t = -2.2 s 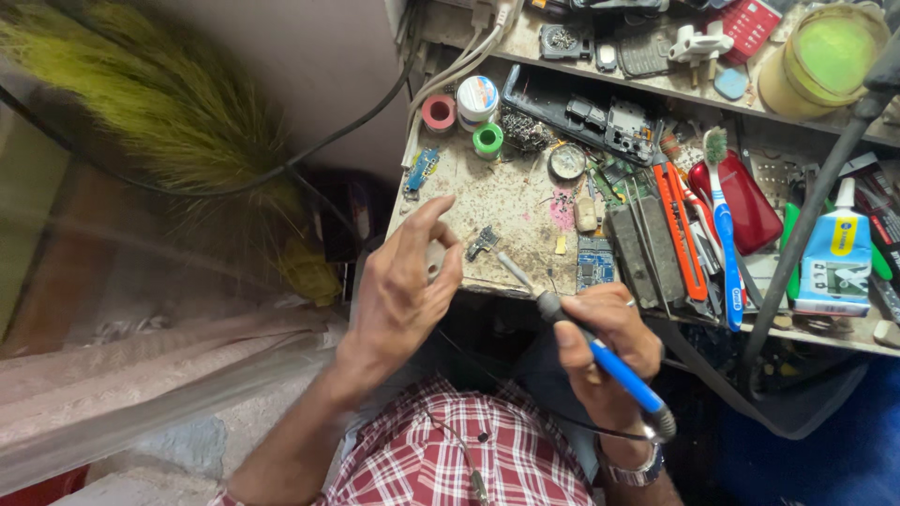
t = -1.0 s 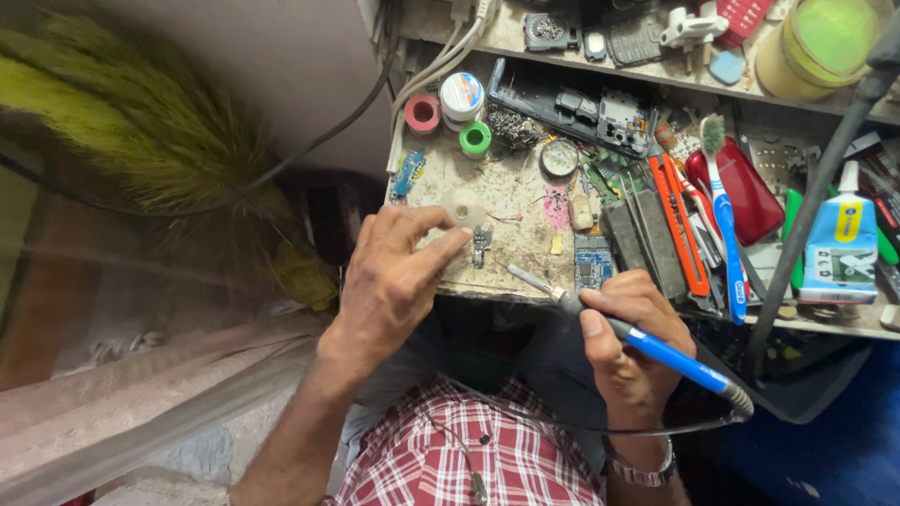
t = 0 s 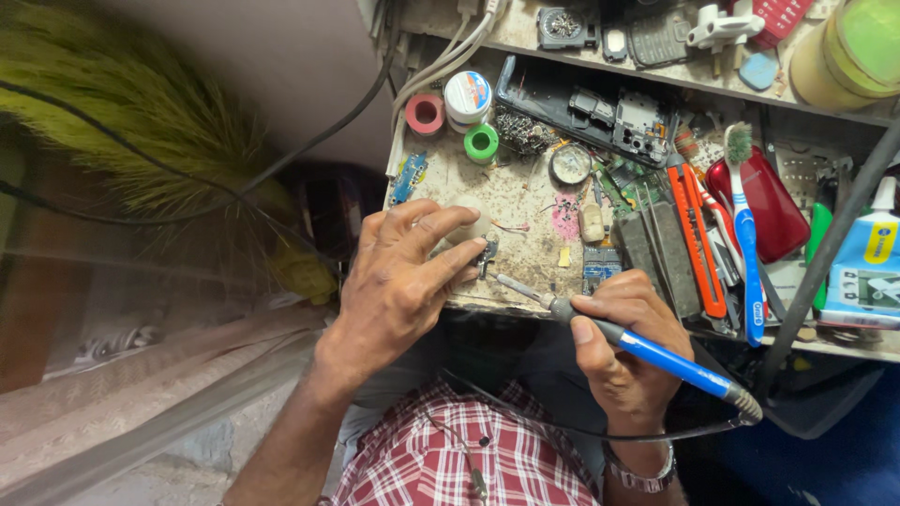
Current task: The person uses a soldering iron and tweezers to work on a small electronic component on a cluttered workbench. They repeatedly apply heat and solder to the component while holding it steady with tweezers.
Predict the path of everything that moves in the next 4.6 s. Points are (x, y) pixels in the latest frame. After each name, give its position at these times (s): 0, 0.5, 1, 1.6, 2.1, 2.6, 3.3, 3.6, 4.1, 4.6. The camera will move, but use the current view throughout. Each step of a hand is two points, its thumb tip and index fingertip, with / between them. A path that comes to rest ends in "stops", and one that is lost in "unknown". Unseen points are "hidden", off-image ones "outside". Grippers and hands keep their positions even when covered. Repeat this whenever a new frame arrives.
right hand: (573, 317)/(582, 301) (567, 315)/(575, 300) (568, 314)/(577, 301) (571, 310)/(578, 300) (568, 311)/(577, 300) (570, 310)/(580, 302) (580, 307)/(585, 299) (581, 304)/(584, 297) (586, 297)/(587, 294) (591, 297)/(592, 294)

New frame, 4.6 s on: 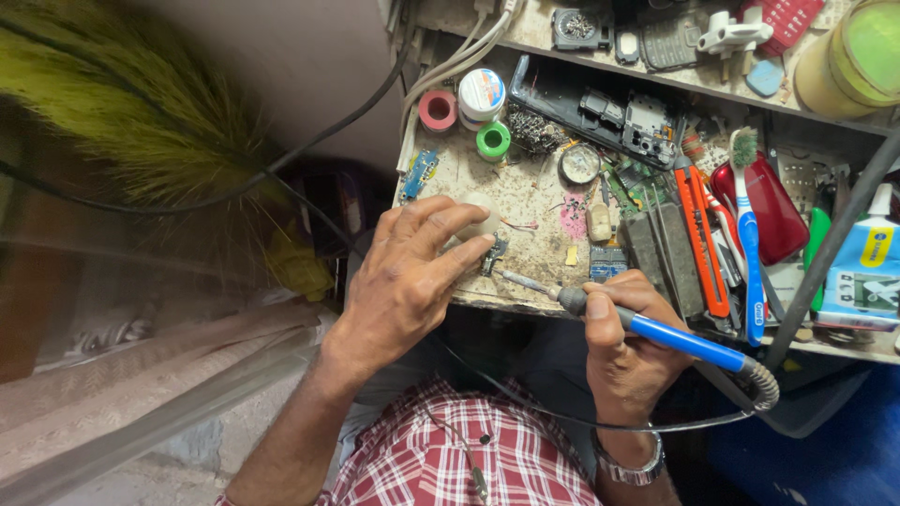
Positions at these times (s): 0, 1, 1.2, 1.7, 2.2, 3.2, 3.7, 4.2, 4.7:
blue soldering iron: (630, 320) (890, 425) (701, 371) (631, 328) (626, 326) stops
metal tweezers: (660, 249) (678, 179) (423, 179) (423, 263) (434, 265) (433, 264) stops
left hand: (473, 271)/(487, 240) (625, 171)/(646, 155) (482, 210)/(485, 181) (460, 273)/(462, 261) (465, 275)/(469, 265) (467, 277)/(472, 261) (467, 277)/(469, 261) stops
right hand: (594, 295)/(595, 292) (892, 458)/(878, 408) (686, 368)/(684, 336) (594, 298)/(591, 290) (588, 297)/(587, 289) stops

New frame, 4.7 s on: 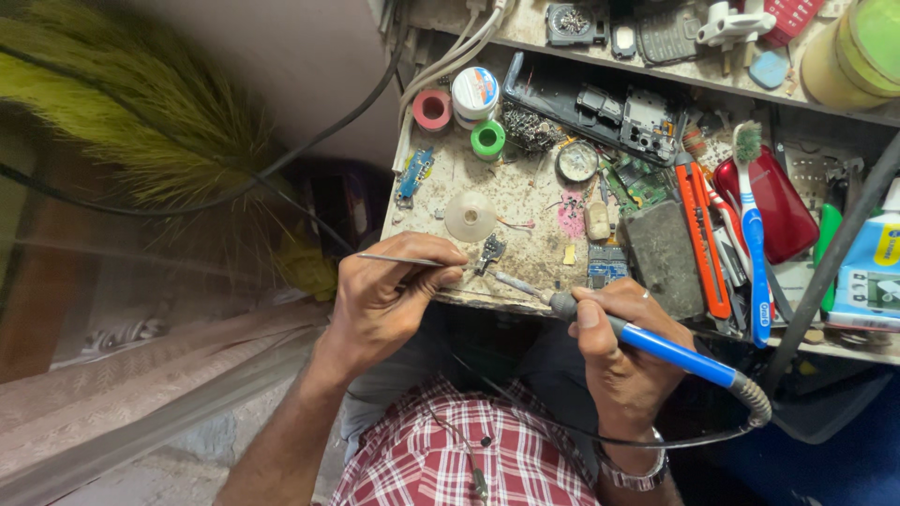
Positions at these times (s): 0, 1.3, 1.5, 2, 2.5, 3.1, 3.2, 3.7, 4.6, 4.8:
metal tweezers: (416, 261) (417, 260) (414, 259) (415, 259) (415, 258) (415, 257) (413, 258) (416, 258) (397, 252) (406, 255)

